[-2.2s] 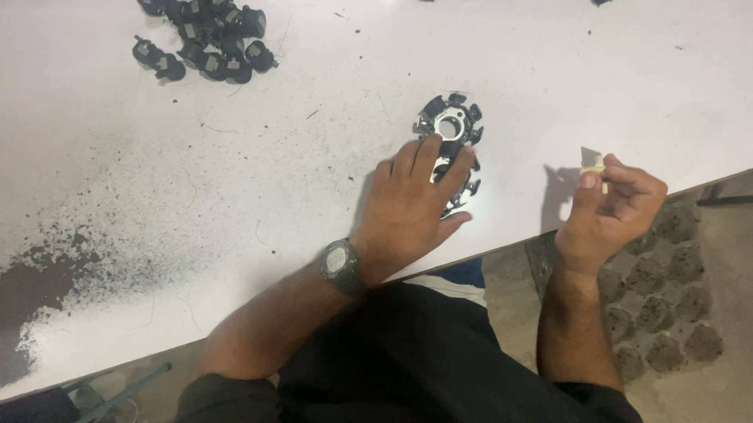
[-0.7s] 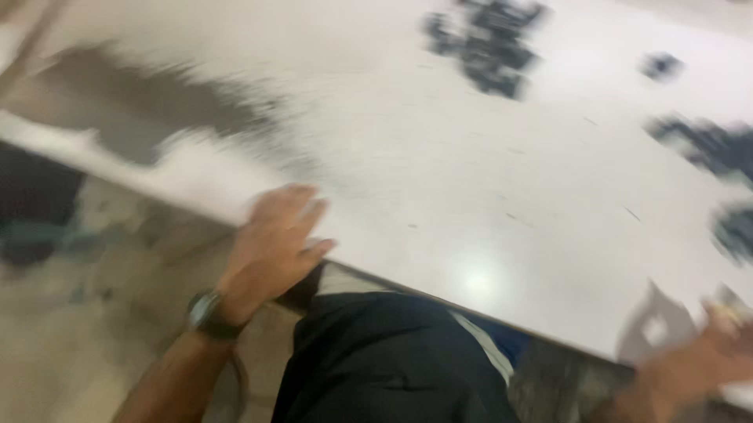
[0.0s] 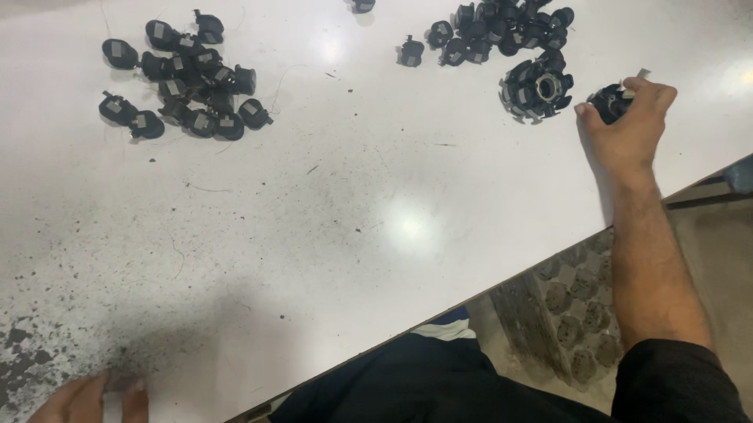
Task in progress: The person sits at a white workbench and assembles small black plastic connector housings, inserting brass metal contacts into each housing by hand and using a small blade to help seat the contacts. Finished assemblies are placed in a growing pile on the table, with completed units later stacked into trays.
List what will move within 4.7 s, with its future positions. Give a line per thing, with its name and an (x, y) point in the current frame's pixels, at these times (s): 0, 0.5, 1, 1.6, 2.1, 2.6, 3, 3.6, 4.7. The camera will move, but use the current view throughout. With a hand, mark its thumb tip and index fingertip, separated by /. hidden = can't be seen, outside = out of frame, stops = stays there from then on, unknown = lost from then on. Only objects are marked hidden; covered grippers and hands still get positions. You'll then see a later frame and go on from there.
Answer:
small blade with cream taped handle: (637, 82) (568, 28) (424, 21) (159, 7) (215, 136) (350, 156) (393, 249) (375, 264) (383, 324)
black spoked ring with metal center: (611, 106) (542, 71) hidden hidden hidden hidden hidden hidden hidden
bunch of black plastic housings: (186, 80) (186, 80) (186, 80) (202, 97) (260, 213) (258, 257) stops
black plastic housing with metal contact: (253, 114) (253, 114) (253, 114) (247, 116) (289, 236) (313, 294) (314, 282) (361, 303) (362, 312)
left hand: (137, 377)/(94, 369) (138, 392)/(106, 390) (125, 212)/(98, 194) outside/(182, 15) (243, 172)/(222, 142) (281, 299)/(271, 294) (329, 286)/(298, 292) (347, 320)/(345, 306) (355, 336)/(348, 325)
right hand: (590, 101)/(633, 80) (535, 87)/(563, 52) (441, 53)/(443, 34) outside (190, 155)/(185, 129) (352, 181)/(347, 165) (398, 252)/(400, 243) (378, 311)/(368, 280) (385, 327)/(389, 325)

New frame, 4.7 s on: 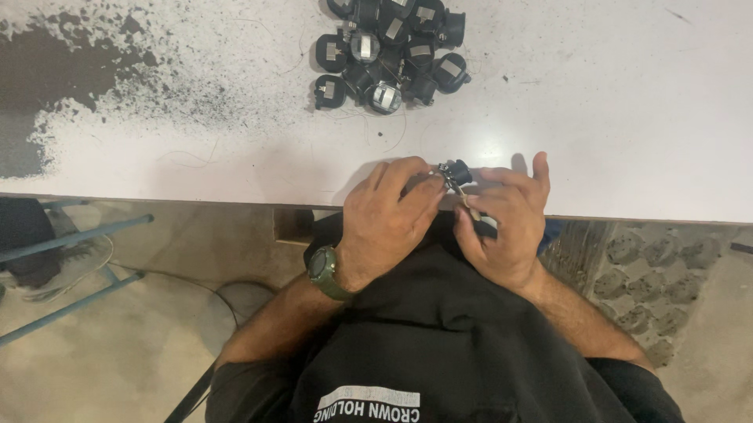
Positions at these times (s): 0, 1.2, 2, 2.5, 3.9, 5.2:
small blade with cream taped handle: (466, 200) (465, 204) (459, 198) (475, 150) (467, 163) (474, 214)
black plastic housing with metal contact: (455, 174) (454, 175) (452, 176) (456, 174) (454, 182) (464, 186)
right hand: (463, 205)/(474, 202) (460, 210)/(470, 210) (460, 203)/(464, 208) (451, 194)/(467, 161) (443, 200)/(460, 173) (470, 214)/(479, 210)

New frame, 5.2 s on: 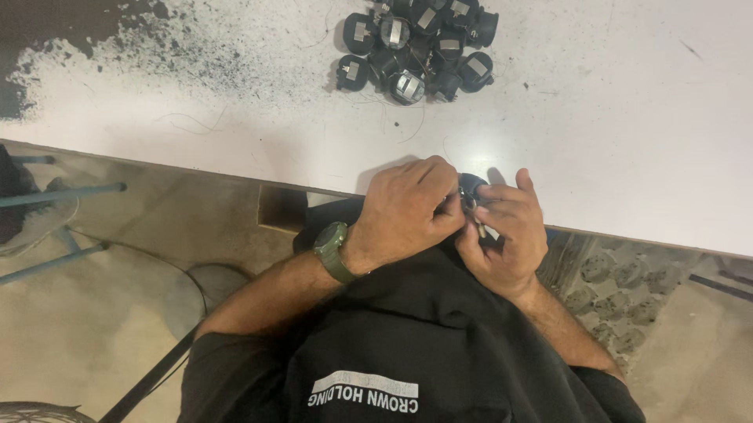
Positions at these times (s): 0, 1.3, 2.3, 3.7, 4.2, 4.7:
small blade with cream taped handle: (475, 216) (543, 154) (520, 197) (475, 214) (471, 207) (469, 198)
black plastic housing with metal contact: (469, 188) (698, 54) stops
black plastic housing with metal contact: (442, 86) (449, 115) (474, 182) (468, 184) stops
left hand: (451, 193)/(445, 189) (437, 133)/(456, 104) (459, 210)/(456, 191) (453, 199)/(454, 189) (451, 196)/(453, 188) (442, 194)/(448, 189)
right hand: (470, 216)/(482, 213) (532, 182)/(528, 162) (490, 207)/(504, 200) (470, 219)/(481, 224) (470, 211)/(476, 216) (467, 201)/(473, 205)

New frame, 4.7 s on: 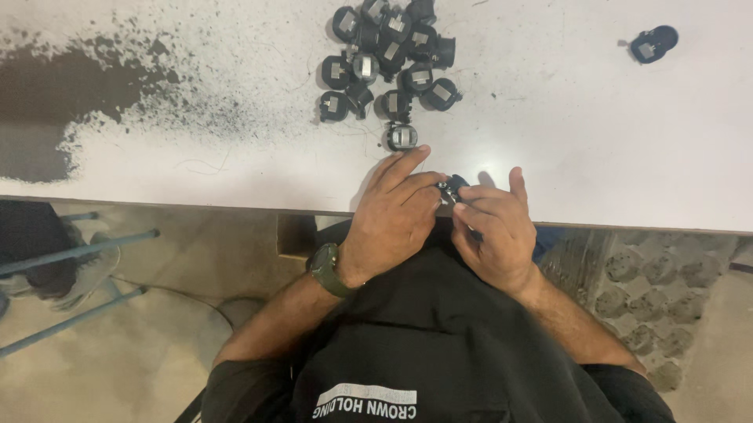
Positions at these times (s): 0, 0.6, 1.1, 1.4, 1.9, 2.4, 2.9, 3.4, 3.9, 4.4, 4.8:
small blade with cream taped handle: (459, 204) (494, 163) (479, 161) (479, 162) (480, 167) (475, 169) (477, 170) (471, 216) (473, 215) (547, 164) (499, 180)
black plastic housing with metal contact: (454, 189) (453, 180) (454, 179) (454, 181) (462, 188) (461, 188) (459, 189) (465, 192) (465, 194) (534, 134) (584, 87)
black plastic housing with metal contact: (402, 137) (402, 137) (402, 137) (402, 137) (402, 137) (402, 137) (402, 137) (402, 137) (402, 137) (404, 133) (419, 169)
left hand: (431, 204)/(436, 198) (423, 200)/(419, 173) (418, 204)/(419, 196) (424, 208)/(421, 177) (450, 190)/(448, 182) (447, 200)/(449, 191) (438, 196)/(433, 186) (448, 201)/(439, 195) (450, 202)/(441, 197) (423, 176)/(419, 146) (429, 183)/(419, 151)
right hand: (459, 208)/(463, 211) (473, 200)/(482, 175) (459, 196)/(473, 174) (456, 198)/(471, 177) (455, 204)/(471, 180) (453, 204)/(471, 184) (456, 206)/(472, 183) (467, 220)/(476, 216) (469, 219)/(476, 218) (536, 177)/(538, 172) (499, 200)/(487, 190)

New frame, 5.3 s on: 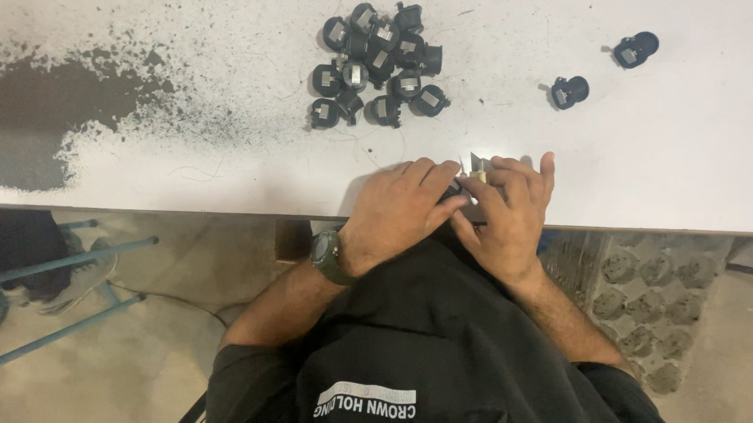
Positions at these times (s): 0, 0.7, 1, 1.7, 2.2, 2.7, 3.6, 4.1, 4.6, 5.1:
small blade with cream taped handle: (478, 173) (474, 179) (477, 180) (474, 181) (474, 152) (463, 175) (459, 218) (454, 218) stops
black plastic housing with metal contact: (452, 190) (447, 190) (450, 190) (448, 190) (425, 183) (441, 192) stops
left hand: (460, 207)/(452, 173) (422, 206)/(424, 198) (391, 186)/(390, 174) (422, 213)/(415, 208) (421, 213)/(416, 206) (417, 224)/(413, 216) (429, 215)/(426, 198) (429, 215)/(432, 202) (435, 216)/(438, 206) (429, 209)/(426, 202)
right hand: (453, 209)/(464, 181) (447, 207)/(466, 191) (448, 207)/(468, 193) (443, 204)/(468, 196) (443, 209)/(456, 160) (432, 204)/(458, 186) (459, 223)/(471, 221) (451, 221)/(460, 221) stops

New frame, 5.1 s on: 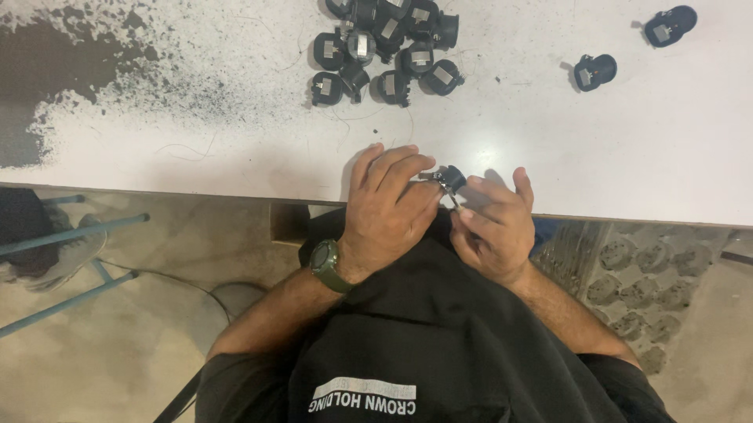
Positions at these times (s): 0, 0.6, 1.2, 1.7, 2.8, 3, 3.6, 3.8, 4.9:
small blade with cream taped handle: (458, 207) (456, 202) (496, 154) (465, 171) (468, 172) (469, 170) (472, 169) (474, 167) (462, 213)
left hand: (435, 195)/(433, 188) (430, 192)/(432, 191) (431, 195)/(428, 158) (436, 189)/(435, 178) (431, 181)/(430, 172) (422, 185)/(421, 170) (427, 190)/(422, 183) (424, 191)/(419, 182) (435, 198)/(429, 191)
right hand: (455, 212)/(464, 212) (456, 202)/(462, 209) (471, 196)/(479, 174) (443, 207)/(455, 180) (439, 207)/(458, 185) (438, 203)/(460, 185) (439, 204)/(459, 183) (442, 203)/(461, 180) (455, 215)/(467, 209)

